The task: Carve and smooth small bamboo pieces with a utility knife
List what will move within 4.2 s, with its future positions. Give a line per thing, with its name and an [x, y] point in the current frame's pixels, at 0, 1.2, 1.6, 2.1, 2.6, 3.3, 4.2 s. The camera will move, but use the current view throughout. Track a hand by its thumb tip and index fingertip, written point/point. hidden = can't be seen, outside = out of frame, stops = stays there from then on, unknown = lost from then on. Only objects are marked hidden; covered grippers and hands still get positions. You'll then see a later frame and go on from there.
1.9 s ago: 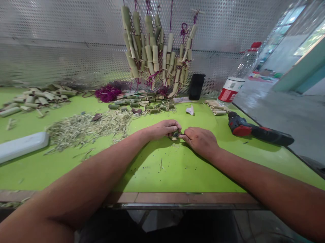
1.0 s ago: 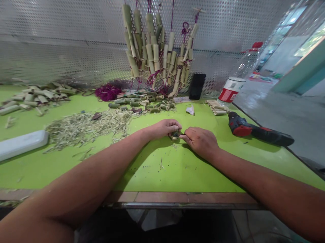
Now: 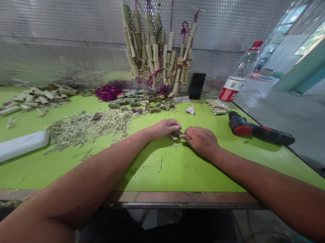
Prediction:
yellow and black utility knife: [181, 134] [181, 134] [180, 136] [178, 141] [180, 135] [178, 141] [179, 139]
right hand: [181, 136]/[187, 138] [181, 135]/[187, 138] [180, 138]/[187, 140] [178, 139]/[185, 142] [181, 135]/[186, 138] [178, 141]/[185, 143] [178, 139]/[185, 141]

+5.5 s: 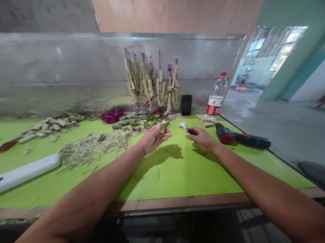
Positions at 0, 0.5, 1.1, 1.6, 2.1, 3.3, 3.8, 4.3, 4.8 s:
short green bamboo piece: [164, 128] [167, 128] [166, 132] [169, 132] stops
yellow and black utility knife: [192, 132] [190, 136] [186, 131] [182, 136] [182, 137] [182, 138] [183, 134] [181, 137] [181, 137]
left hand: [161, 126]/[166, 125] [168, 127]/[172, 123] [169, 136]/[171, 129] [177, 137]/[175, 128] [177, 137]/[176, 128] [177, 137]/[177, 130] [176, 133]/[174, 134] [177, 138]/[175, 131] [175, 140]/[177, 131]
right hand: [186, 134]/[188, 133] [181, 128]/[184, 127] [182, 131]/[181, 134] [178, 138]/[181, 140] [178, 140]/[180, 140] [177, 141]/[178, 142] [180, 137]/[181, 135] [178, 140]/[181, 141] [178, 140]/[181, 141]

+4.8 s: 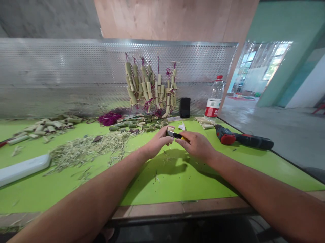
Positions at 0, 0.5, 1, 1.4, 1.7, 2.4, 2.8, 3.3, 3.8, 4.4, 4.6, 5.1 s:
short green bamboo piece: [170, 131] [169, 133] [170, 132] [170, 133] [170, 132] [170, 132] [169, 133] [170, 133] [170, 134] [168, 139] [170, 146] [170, 147]
yellow and black utility knife: [180, 136] [181, 136] [181, 137] [181, 136] [183, 133] [180, 138] [180, 136] [181, 138] [181, 137] [184, 133] [182, 140] [176, 144]
left hand: [173, 139]/[175, 131] [176, 136]/[173, 135] [176, 136]/[175, 135] [176, 135]/[172, 137] [175, 135]/[174, 134] [176, 139]/[175, 134] [176, 136]/[173, 136] [176, 136]/[175, 134] [178, 136]/[173, 137] [171, 133]/[173, 134] [173, 142]/[175, 143] [173, 141]/[175, 143]
right hand: [177, 140]/[180, 142] [177, 140]/[182, 141] [177, 140]/[180, 142] [178, 139]/[182, 141] [179, 136]/[182, 138] [176, 141]/[180, 143] [177, 140]/[180, 140] [176, 141]/[180, 144] [178, 138]/[181, 140] [180, 136]/[179, 138] [177, 144]/[180, 145] [175, 148]/[179, 148]

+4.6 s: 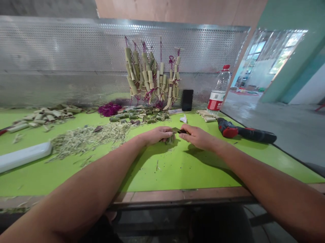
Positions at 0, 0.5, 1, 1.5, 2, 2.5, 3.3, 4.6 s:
short green bamboo piece: [171, 138] [171, 139] [170, 139] [169, 140] [169, 130] [165, 122] [171, 124] [171, 124]
yellow and black utility knife: [183, 132] [177, 136] [176, 137] [173, 144] [192, 122] [185, 124] [181, 129] [182, 130]
left hand: [174, 134]/[176, 135] [174, 133]/[176, 135] [174, 134]/[176, 135] [174, 134]/[175, 136] [170, 138]/[173, 129] [171, 126]/[171, 121] [177, 128]/[176, 126] [177, 128]/[174, 127]
right hand: [179, 135]/[181, 136] [176, 140]/[179, 140] [174, 140]/[177, 141] [172, 146]/[177, 147] [186, 125]/[187, 123] [181, 126]/[180, 126] [177, 131]/[181, 133] [176, 131]/[181, 134]

